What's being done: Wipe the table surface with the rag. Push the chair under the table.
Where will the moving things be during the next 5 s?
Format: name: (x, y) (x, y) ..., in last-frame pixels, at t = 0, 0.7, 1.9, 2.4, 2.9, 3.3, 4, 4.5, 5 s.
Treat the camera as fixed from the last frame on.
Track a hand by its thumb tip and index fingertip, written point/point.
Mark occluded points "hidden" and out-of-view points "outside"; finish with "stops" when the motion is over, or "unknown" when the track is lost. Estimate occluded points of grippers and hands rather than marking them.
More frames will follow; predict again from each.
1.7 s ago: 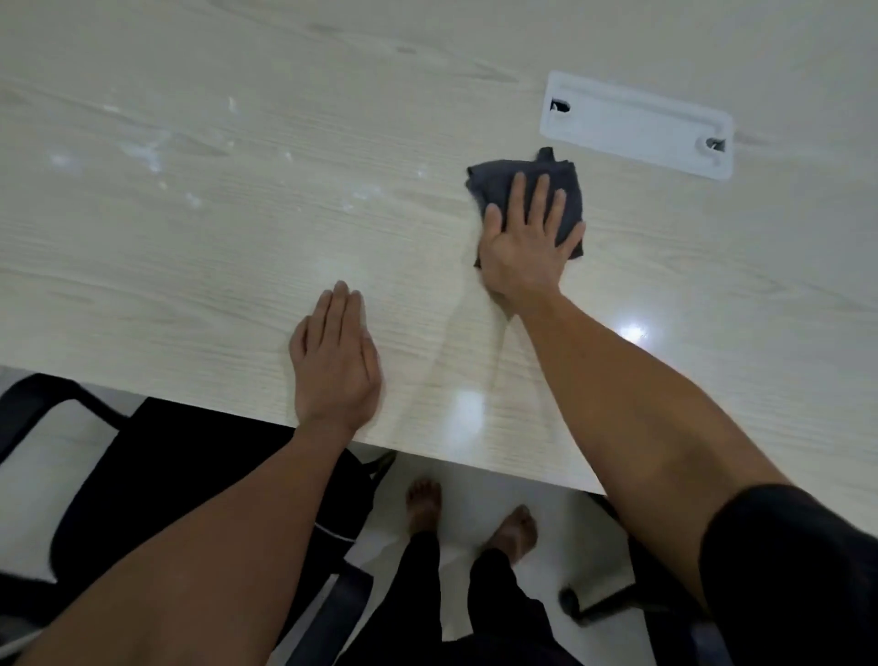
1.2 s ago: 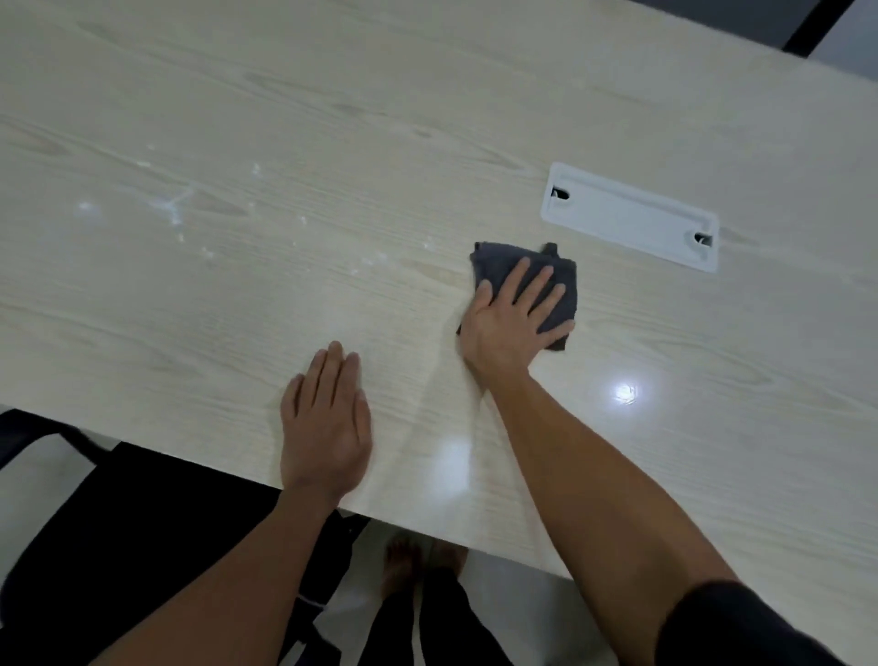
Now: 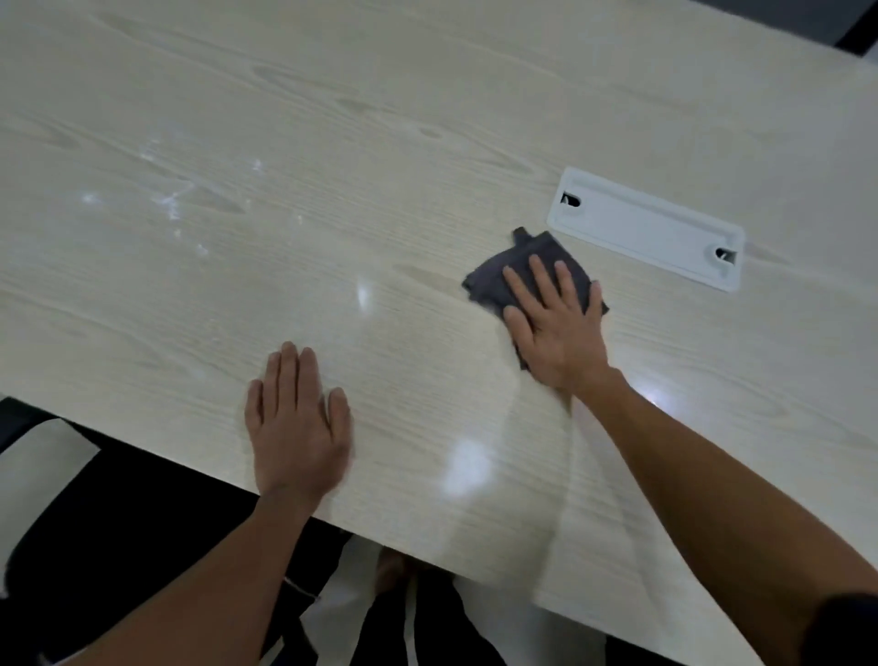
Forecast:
dark gray rag: (535, 291) (650, 340) (509, 493) (522, 517) stops
black mesh-back wheeled office chair: (634, 654) (634, 654) (634, 654) (634, 654) (634, 654) (634, 654) outside outside outside
left hand: (331, 393)/(296, 355) (324, 403)/(295, 355) (473, 490)/(471, 434) (503, 559)/(513, 492) (533, 622)/(538, 583) outside outside outside outside
right hand: (512, 308)/(512, 272) (626, 352)/(632, 314) (491, 546)/(487, 487) (543, 575)/(568, 516) (613, 650)/(617, 609) outside outside outside outside

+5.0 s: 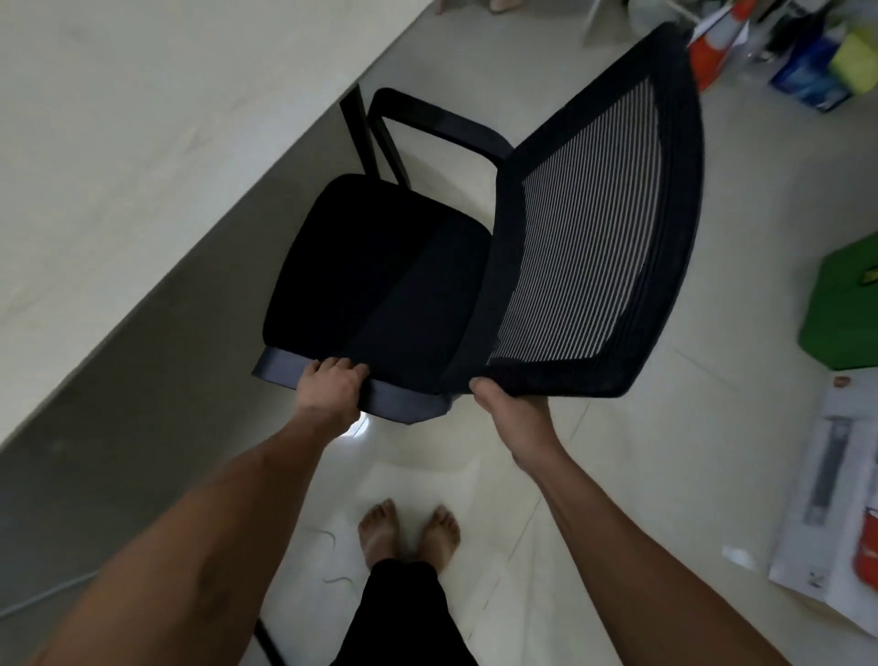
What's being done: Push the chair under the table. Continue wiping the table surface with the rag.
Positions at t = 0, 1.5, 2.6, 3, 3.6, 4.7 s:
black mesh-back wheeled office chair: (464, 275) (310, 223) (361, 186) (345, 186) (355, 201) (153, 248)
left hand: (350, 398)/(363, 373) (155, 210)/(157, 219) (279, 177)/(273, 201) (228, 187)/(221, 209) (182, 262)/(163, 286) outside
right hand: (469, 377)/(478, 367) (425, 156)/(432, 134) (405, 63)/(402, 44) (374, 70)/(379, 55) (300, 132)/(304, 137) outside

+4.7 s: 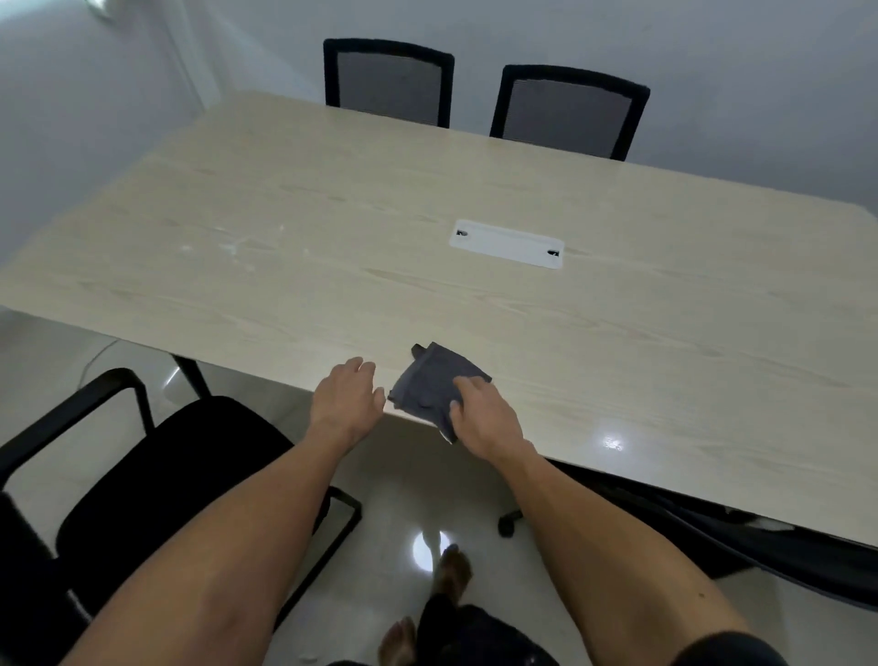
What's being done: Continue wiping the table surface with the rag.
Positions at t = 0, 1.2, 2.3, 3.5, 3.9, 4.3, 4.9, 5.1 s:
dark gray rag: (439, 389) (392, 302) (384, 251) (373, 247) (316, 268) (280, 247) (260, 250) (299, 249)
left hand: (377, 386)/(367, 372) (354, 318)/(324, 299) (344, 319)/(324, 301) (269, 297)/(233, 284) (256, 301)/(215, 285) stops
right hand: (458, 398)/(458, 384) (360, 289)/(371, 265) (353, 239)/(364, 222) (334, 232)/(351, 216) (283, 261)/(278, 243) (242, 235)/(248, 218) (225, 242)/(224, 224) (263, 243)/(260, 225)

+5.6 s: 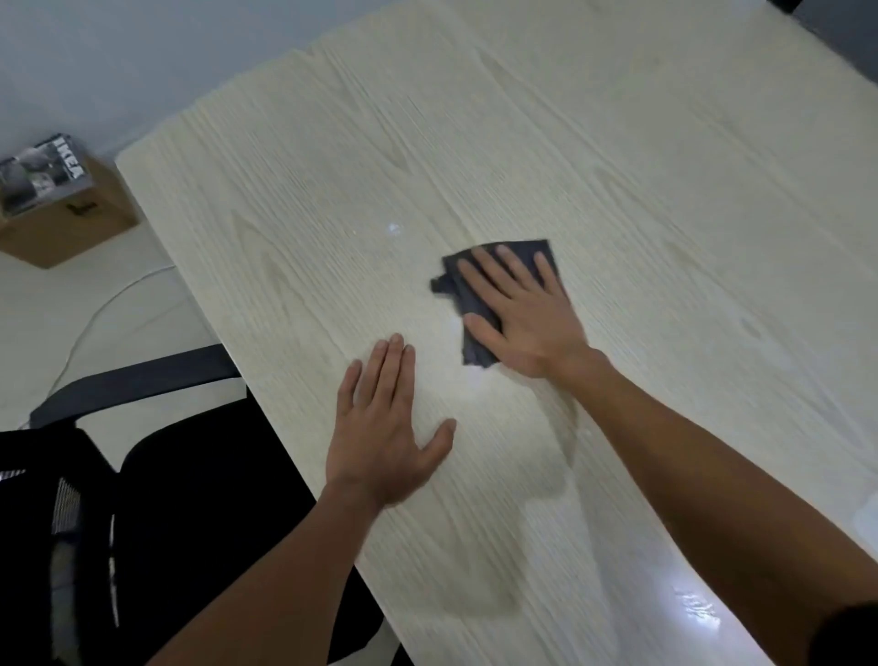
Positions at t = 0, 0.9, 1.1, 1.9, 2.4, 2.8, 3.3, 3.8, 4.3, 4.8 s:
dark gray rag: (506, 301) (417, 207) (441, 290) (568, 251) (597, 302) (624, 374) (639, 410) (598, 424) (603, 524) (670, 541)
left hand: (447, 418)/(401, 348) (445, 417)/(400, 348) (441, 410)/(383, 344) (434, 409)/(381, 345) (434, 411)/(380, 347) (434, 410)/(381, 346) (433, 410)/(381, 345) (462, 442)/(433, 374) (511, 495)/(494, 425) (505, 498)/(493, 424)
right hand: (471, 314)/(470, 263) (376, 211)/(380, 167) (419, 319)/(393, 274) (527, 239)/(539, 195) (557, 291)/(575, 246) (580, 370)/(595, 319) (596, 405)/(613, 352) (568, 445)/(558, 389) (556, 528)/(569, 465) (620, 525)/(649, 470)

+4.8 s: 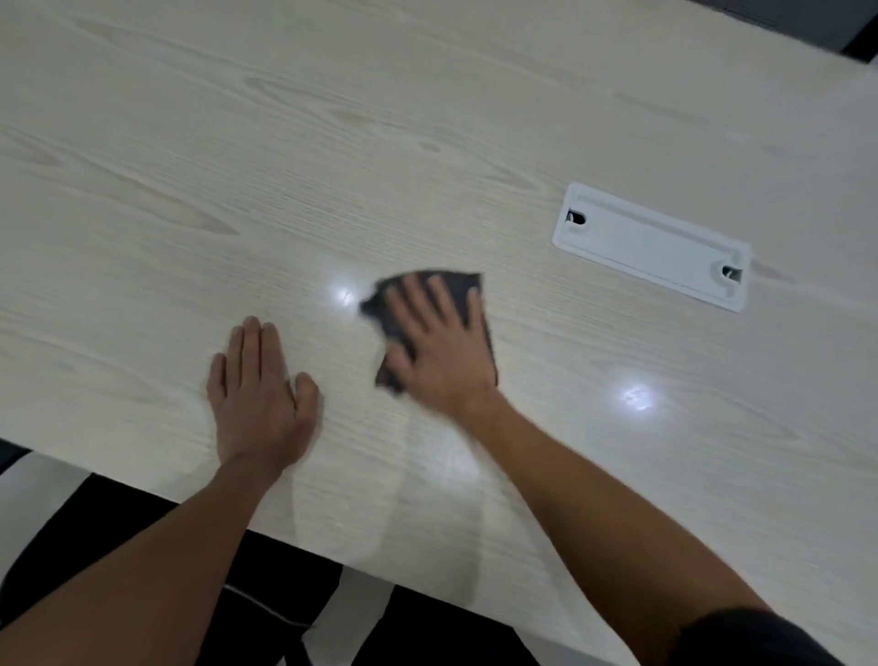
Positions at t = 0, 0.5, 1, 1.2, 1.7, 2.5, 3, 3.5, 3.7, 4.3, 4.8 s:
dark gray rag: (435, 331) (554, 309) (489, 418) (429, 313) (447, 445) (289, 224) (225, 203) (138, 273) (36, 155) outside outside
left hand: (298, 379)/(260, 332) (301, 377)/(263, 330) (262, 380)/(238, 338) (207, 393)/(176, 357) (194, 383)/(158, 345) (106, 322)/(54, 300) outside outside outside outside outside
right hand: (393, 342)/(395, 290) (524, 290)/(560, 259) (458, 432)/(454, 377) (377, 307)/(408, 260) (426, 462)/(405, 411) (240, 230)/(247, 184) (195, 226)/(181, 188) (146, 304)/(90, 280) outside outside outside

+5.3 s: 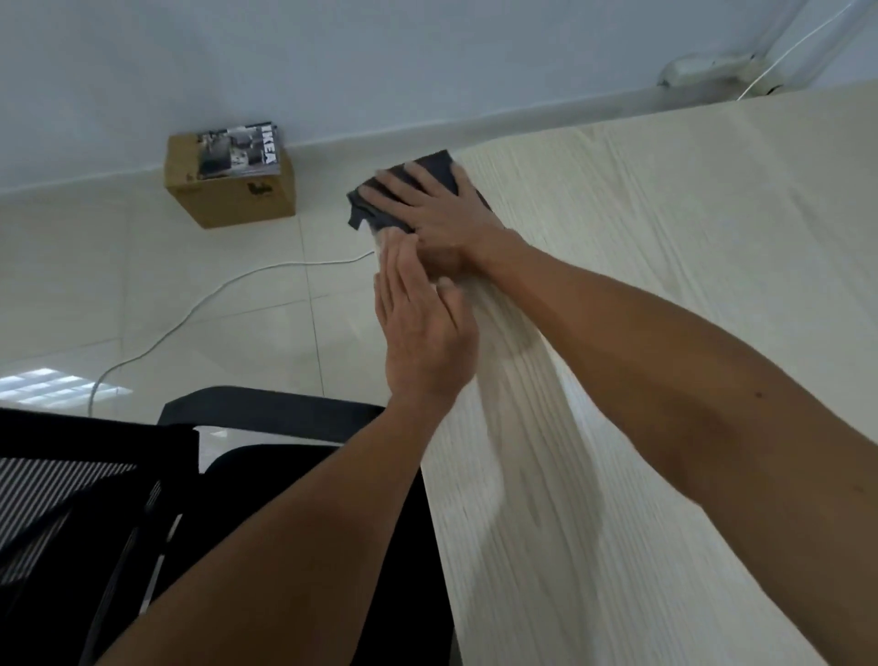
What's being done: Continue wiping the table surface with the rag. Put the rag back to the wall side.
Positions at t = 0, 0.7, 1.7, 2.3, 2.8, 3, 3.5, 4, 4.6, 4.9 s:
dark gray rag: (425, 206) (546, 620) outside hidden hidden hidden hidden hidden hidden hidden
left hand: (438, 287)/(406, 236) (514, 570)/(498, 499) outside unknown
right hand: (385, 235)/(368, 189) outside/(462, 567) outside unknown

